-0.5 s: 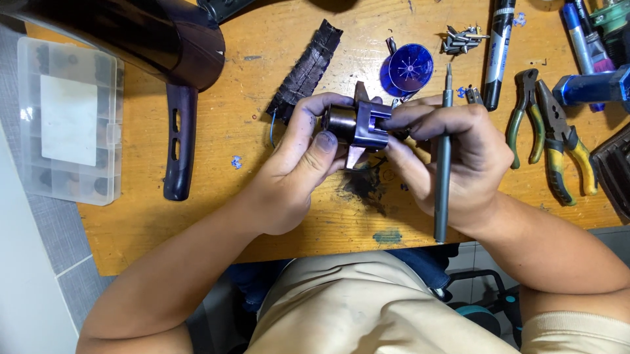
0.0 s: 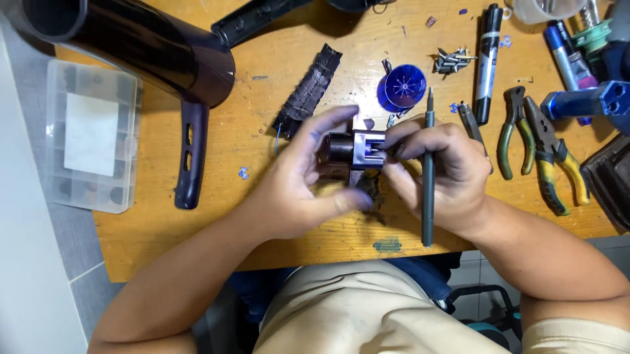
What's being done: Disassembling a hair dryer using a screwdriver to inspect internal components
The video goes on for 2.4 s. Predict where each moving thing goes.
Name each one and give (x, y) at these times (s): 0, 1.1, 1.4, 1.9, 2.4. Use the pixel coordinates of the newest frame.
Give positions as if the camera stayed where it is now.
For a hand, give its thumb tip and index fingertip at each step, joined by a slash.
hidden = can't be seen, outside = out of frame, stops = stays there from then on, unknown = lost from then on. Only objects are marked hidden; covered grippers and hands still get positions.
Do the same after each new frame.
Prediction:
small motor in dark purple finned mount: (355, 149) (326, 124) (333, 129) (340, 136) (334, 136)
gray precision screwdriver: (428, 169) (468, 138) (419, 133) (423, 137) (454, 135)
small dark ring-shaped motor part: hidden (398, 106) (375, 114) (368, 119) (368, 119)
left hand: (366, 203)/(353, 111) (344, 165)/(312, 108) (342, 161)/(335, 98) (345, 170)/(340, 112) (328, 160)/(322, 115)
right hand: (384, 164)/(409, 156) (421, 114)/(453, 112) (395, 123)/(401, 116) (391, 117)/(392, 100) (419, 127)/(425, 90)

